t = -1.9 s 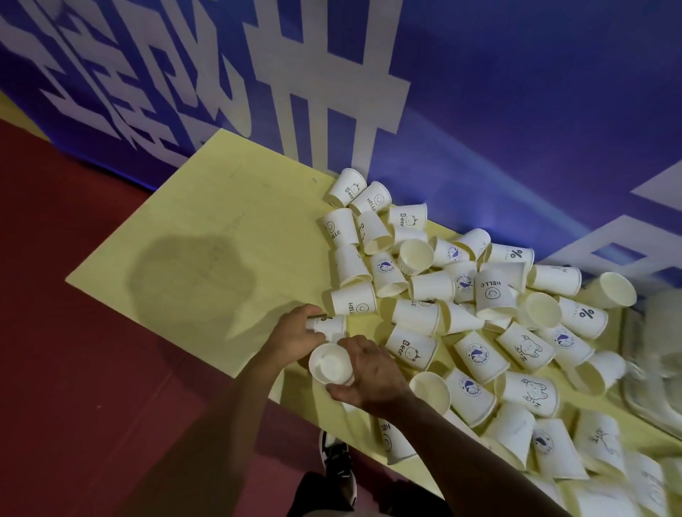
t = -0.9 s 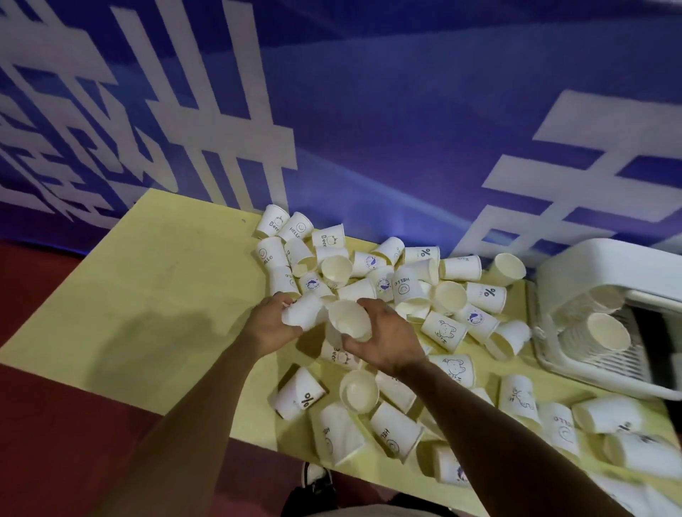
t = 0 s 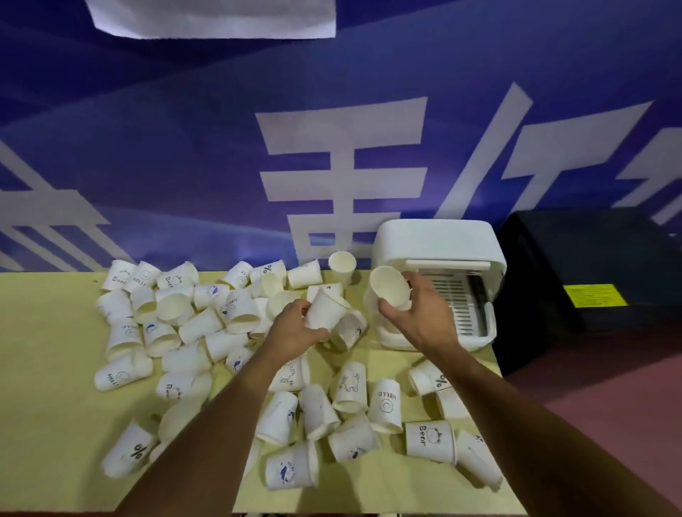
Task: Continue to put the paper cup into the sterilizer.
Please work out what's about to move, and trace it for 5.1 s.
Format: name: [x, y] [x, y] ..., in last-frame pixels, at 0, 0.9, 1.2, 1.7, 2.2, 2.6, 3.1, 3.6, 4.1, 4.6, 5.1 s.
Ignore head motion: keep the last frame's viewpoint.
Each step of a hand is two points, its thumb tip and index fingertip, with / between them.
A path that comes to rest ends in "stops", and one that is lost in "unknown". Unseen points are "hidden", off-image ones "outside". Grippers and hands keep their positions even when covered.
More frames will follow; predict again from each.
white paper cup: [389, 288] [403, 300] [403, 303] hidden hidden hidden hidden hidden hidden hidden hidden
white paper cup: [325, 311] [364, 308] [367, 308] [378, 303] [412, 282] [404, 299] stops
left hand: [327, 331]/[310, 307] [365, 324]/[352, 300] [365, 326]/[354, 300] [382, 323]/[368, 295] [385, 319]/[372, 294] [377, 322]/[366, 301] [372, 322]/[361, 301] [331, 335]/[318, 316] [206, 357]/[196, 340] [119, 370]/[113, 354] [119, 380]/[120, 354]
right hand: [378, 300]/[400, 280] [399, 309]/[418, 289] [398, 315]/[419, 291] [391, 295]/[402, 290] [402, 288]/[423, 264] [397, 312]/[419, 284] [393, 311]/[416, 289] [353, 316]/[361, 298] [231, 341]/[240, 316] [182, 370]/[190, 347] [204, 366]/[199, 348]

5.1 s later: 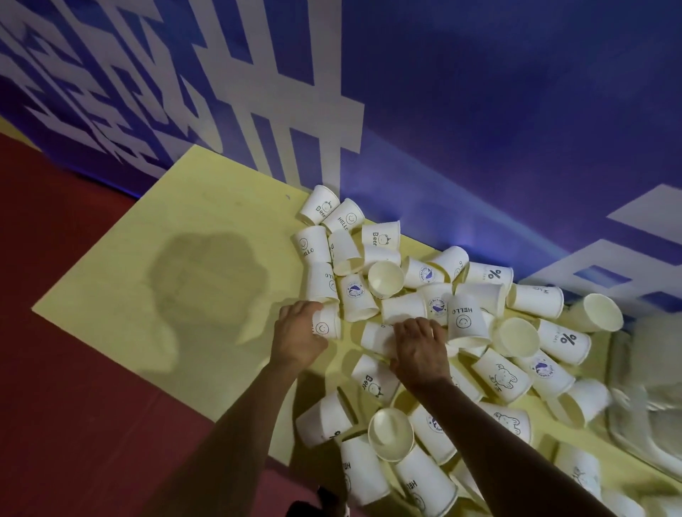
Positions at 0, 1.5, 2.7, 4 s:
white paper cup: [380, 339] [520, 375] outside outside
white HELLO smiley paper cup: [325, 322] [439, 342] outside outside
left hand: [320, 341]/[320, 308] [446, 362]/[425, 319] outside [681, 491]/[661, 443]
right hand: [404, 365]/[405, 343] [510, 393]/[553, 379] outside outside

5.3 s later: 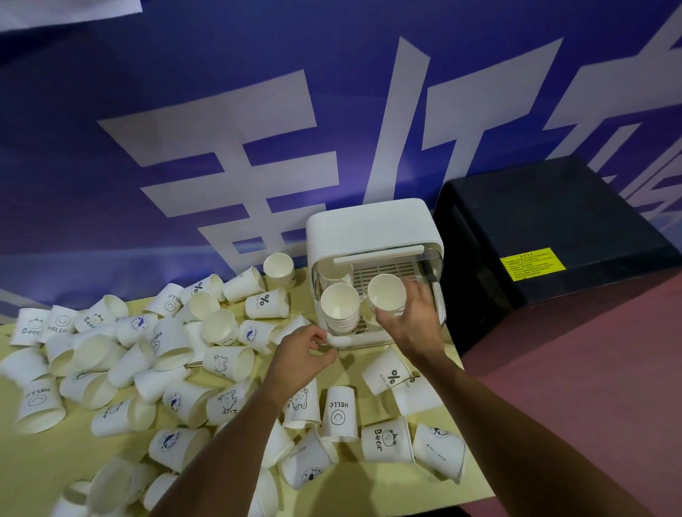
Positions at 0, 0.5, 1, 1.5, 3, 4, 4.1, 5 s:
white HELLO smiley paper cup: [387, 295] [377, 304] [374, 309] stops
white paper cup: [218, 327] [218, 327] [218, 327] [218, 327] [215, 325] [233, 333] [244, 339] [386, 302]
white HELLO smiley paper cup: [170, 342] [170, 342] [170, 342] [170, 342] [172, 340] [181, 356] [193, 357] [329, 341]
left hand: [336, 353]/[328, 340] [327, 353]/[319, 339] [320, 355]/[312, 342] [231, 376]/[225, 363] [153, 358]/[178, 321] [183, 377]/[187, 330] [195, 379]/[198, 331] [341, 364]/[323, 329]
right hand: [376, 308]/[402, 280] [370, 320]/[392, 291] [361, 326]/[374, 301] [282, 365]/[296, 341] [206, 341]/[225, 307] [221, 351]/[246, 314] [235, 358]/[257, 322] [376, 321]/[399, 286]

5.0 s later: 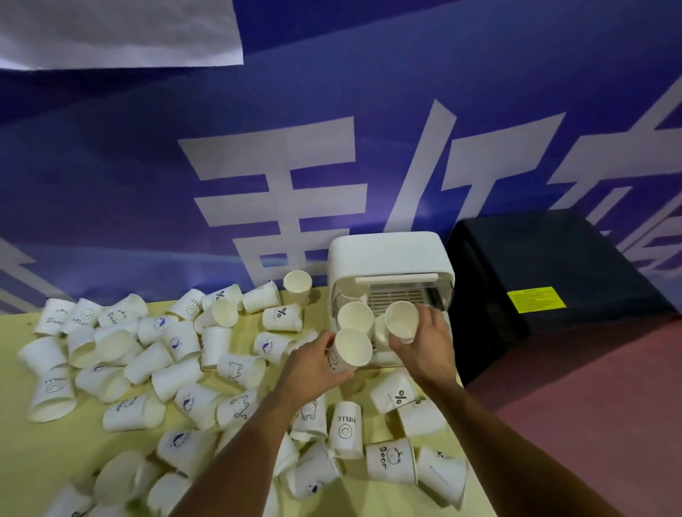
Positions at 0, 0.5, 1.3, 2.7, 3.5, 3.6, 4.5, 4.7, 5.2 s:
white HELLO smiley paper cup: [348, 351] [357, 354] [371, 354] hidden [386, 328] stops
white HELLO smiley paper cup: [51, 394] [51, 394] [51, 394] [51, 394] [51, 394] [51, 394] [56, 387] [66, 386] [68, 395]
left hand: [357, 374]/[341, 341] [364, 377]/[350, 344] [378, 376]/[366, 346] [336, 346]/[323, 326] [93, 405]/[82, 395] [72, 422]/[58, 415] [41, 403]/[55, 382] [32, 416]/[61, 384] [29, 424]/[58, 386]
right hand: [392, 337]/[414, 308] [388, 331]/[405, 302] [369, 354]/[387, 336] [350, 324]/[359, 310] [113, 400]/[130, 365] [93, 412]/[112, 375] [81, 399]/[108, 368] [70, 399]/[112, 371] [81, 401]/[107, 367]

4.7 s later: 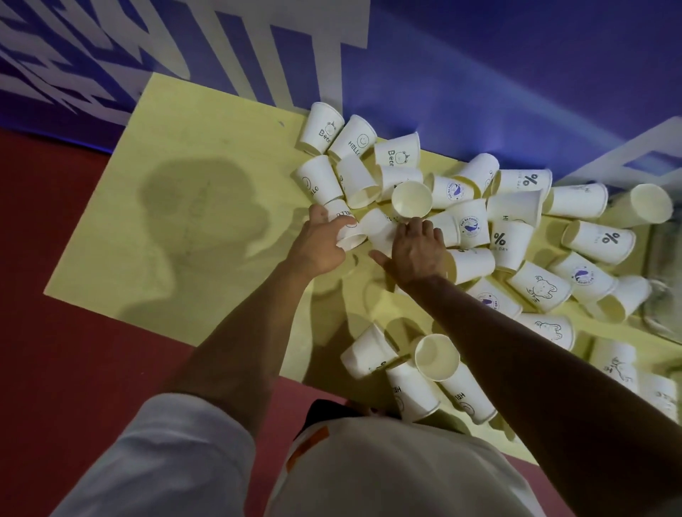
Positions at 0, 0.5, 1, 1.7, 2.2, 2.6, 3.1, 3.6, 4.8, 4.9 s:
white paper cup with blue logo: [379, 228] [378, 231] [396, 229] [542, 263] [668, 312] outside outside outside outside hidden
white HELLO smiley paper cup: [344, 224] [342, 232] [351, 245] [480, 241] [605, 286] [672, 308] outside outside outside outside
left hand: [333, 251]/[351, 224] [323, 254]/[347, 224] [352, 267]/[351, 226] [492, 279]/[472, 230] [631, 330]/[610, 275] outside/[679, 295] outside outside outside outside
right hand: [372, 250]/[406, 232] [377, 254]/[401, 226] [389, 239]/[419, 219] [531, 283]/[579, 245] [672, 343]/outside outside outside outside outside outside

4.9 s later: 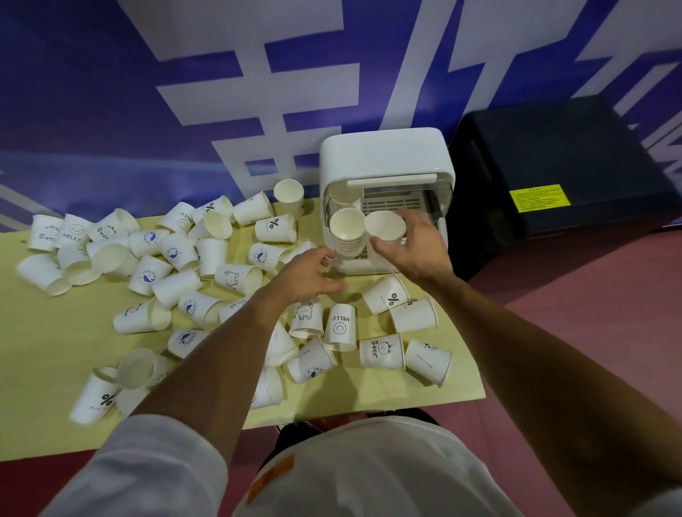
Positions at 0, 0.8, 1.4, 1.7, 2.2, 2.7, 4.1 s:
white printed paper cup: [77, 264] [77, 264] [77, 264] [77, 264] [77, 264] [77, 264] [61, 271]
white HELLO smiley paper cup: [44, 274] [44, 274] [44, 274] [44, 274] [44, 274] [44, 274] [30, 280]
left hand: [349, 286]/[337, 254] [348, 275]/[332, 250] [333, 267]/[312, 248] [272, 276]/[258, 261] [121, 311]/[113, 298] [40, 316]/[34, 307] [29, 279]/outside
right hand: [371, 236]/[396, 212] [377, 235]/[401, 207] [352, 241]/[362, 212] [289, 262]/[301, 232] [146, 304]/[159, 268] [58, 307]/[75, 274] [39, 286]/[77, 264]

